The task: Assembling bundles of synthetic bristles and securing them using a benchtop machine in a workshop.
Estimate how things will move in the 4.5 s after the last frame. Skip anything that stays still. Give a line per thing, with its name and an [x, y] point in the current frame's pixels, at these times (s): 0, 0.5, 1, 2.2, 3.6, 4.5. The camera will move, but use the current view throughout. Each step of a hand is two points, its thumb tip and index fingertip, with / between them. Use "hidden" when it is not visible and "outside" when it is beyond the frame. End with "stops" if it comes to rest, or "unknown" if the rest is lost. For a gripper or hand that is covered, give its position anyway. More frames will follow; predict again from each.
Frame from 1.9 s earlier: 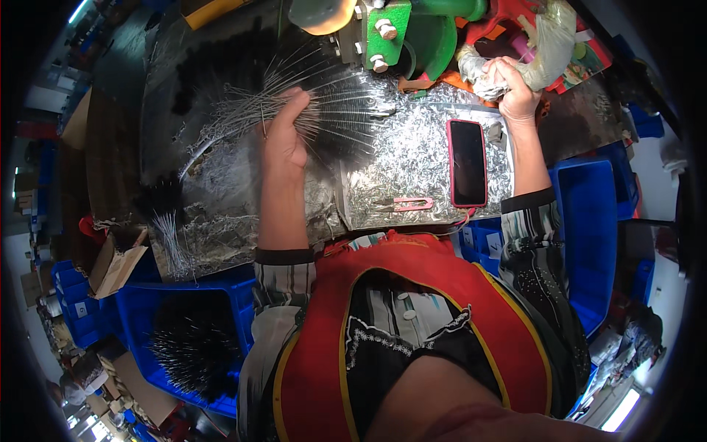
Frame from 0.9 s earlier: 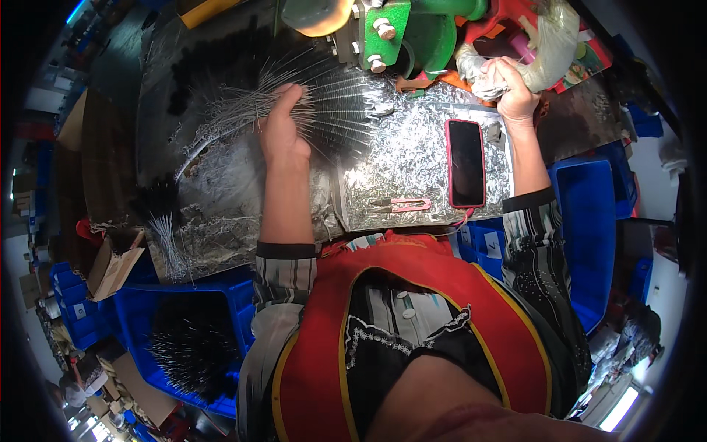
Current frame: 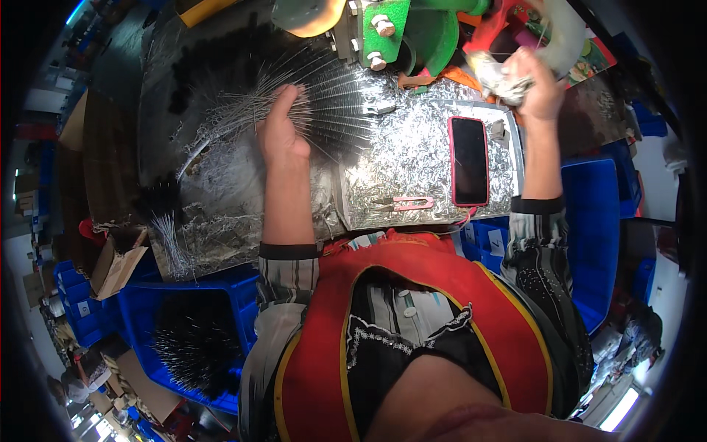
left hand: [294, 89]/[285, 85] [297, 86]/[290, 84] [290, 88]/[279, 86] [299, 83]/[285, 78] [297, 78]/[284, 71] [291, 94]/[283, 87]

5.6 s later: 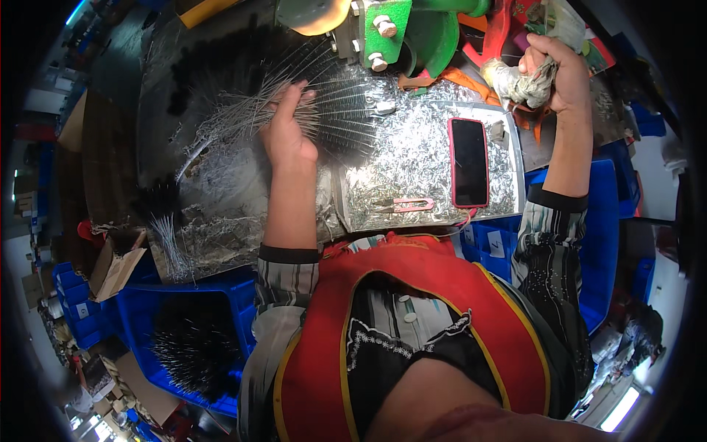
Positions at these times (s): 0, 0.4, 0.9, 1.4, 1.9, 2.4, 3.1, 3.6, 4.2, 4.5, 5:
left hand: [299, 88]/[290, 85] [297, 85]/[289, 84] [285, 87]/[276, 91] [286, 84]/[276, 86] [295, 86]/[281, 89] [289, 84]/[281, 89] [301, 86]/[288, 83] [302, 81]/[289, 80] [292, 89]/[283, 85] [293, 86]/[285, 84] [305, 87]/[298, 83]
right hand: [532, 35]/[546, 64] [513, 58]/[509, 69] [528, 38]/[539, 66] [510, 57]/[508, 61] [524, 44]/[532, 70] [513, 55]/[512, 62] [514, 53]/[515, 66] [528, 40]/[538, 68] [522, 43]/[533, 71] [527, 40]/[537, 68] [505, 61]/[502, 62]

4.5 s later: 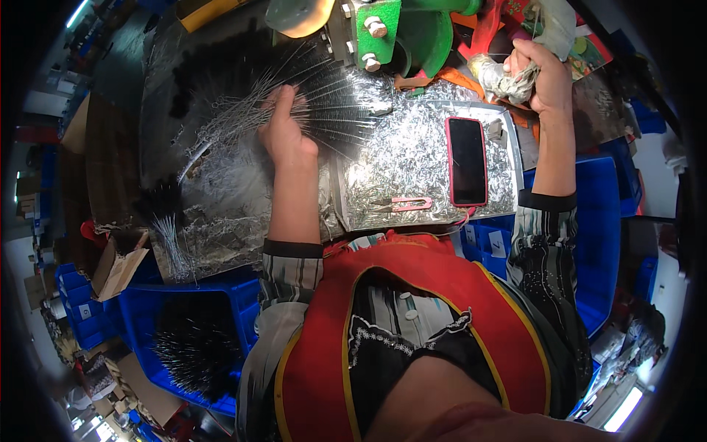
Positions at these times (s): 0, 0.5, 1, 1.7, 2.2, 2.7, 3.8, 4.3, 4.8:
right hand: [522, 38]/[533, 65] [501, 59]/[499, 61] [513, 50]/[517, 67] [525, 34]/[537, 63] [511, 47]/[517, 65] [522, 38]/[535, 68] [526, 39]/[537, 61] [502, 60]/[500, 69] [503, 59]/[499, 71]

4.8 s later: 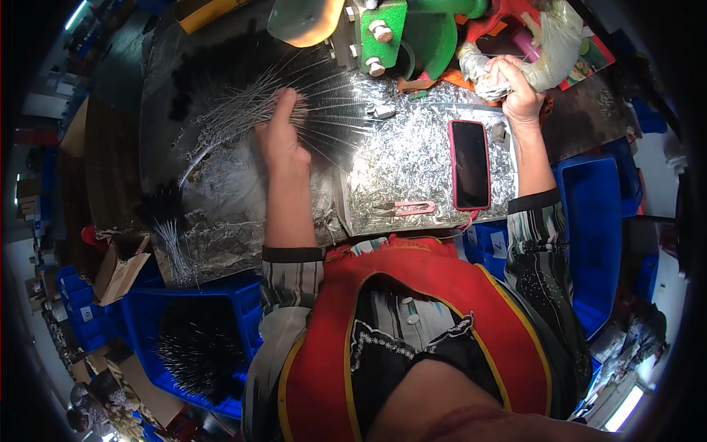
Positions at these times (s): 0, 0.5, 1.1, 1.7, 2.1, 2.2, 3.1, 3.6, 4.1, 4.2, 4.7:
right hand: [504, 61]/[501, 73] [524, 44]/[535, 73] [506, 59]/[504, 60] [526, 43]/[537, 72] [511, 57]/[512, 71] [515, 51]/[521, 76] [510, 58]/[511, 66] [519, 45]/[528, 71] [520, 49]/[528, 75] [523, 46]/[532, 73] [517, 56]/[519, 76]

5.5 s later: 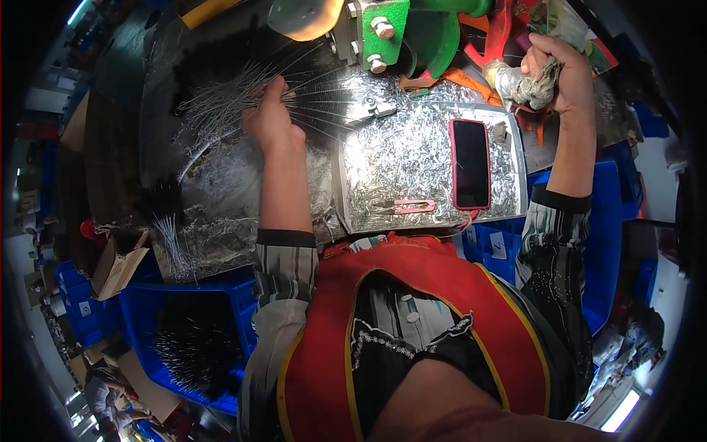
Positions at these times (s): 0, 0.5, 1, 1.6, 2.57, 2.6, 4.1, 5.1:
fanned bundle of black bristle brushes with wire stems: [294, 99] [299, 97] [309, 101] [311, 97] [312, 102] [312, 102] [309, 103] [308, 98]
left hand: [283, 78]/[271, 77] [303, 83]/[289, 71] [302, 82]/[286, 77] [304, 76]/[289, 75] [298, 84]/[287, 81] [299, 84]/[287, 80] [294, 81]/[290, 80] [311, 83]/[292, 75]
right hand: [535, 36]/[551, 65] [512, 61]/[511, 79] [523, 50]/[529, 75] [532, 40]/[545, 71] [526, 45]/[536, 74] [527, 45]/[537, 74] [523, 53]/[524, 67] [526, 45]/[535, 73]

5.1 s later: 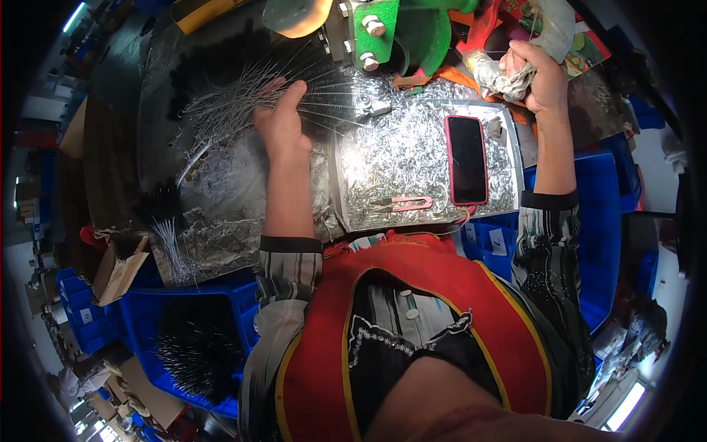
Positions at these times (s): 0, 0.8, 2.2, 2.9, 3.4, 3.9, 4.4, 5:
left hand: [304, 85]/[286, 78] [297, 88]/[279, 79] stops
right hand: [516, 38]/[526, 66] [516, 41]/[523, 67] [515, 43]/[523, 70] [510, 51]/[512, 70] [517, 38]/[527, 66] [524, 32]/[538, 63] [516, 42]/[525, 69] [523, 34]/[536, 63]

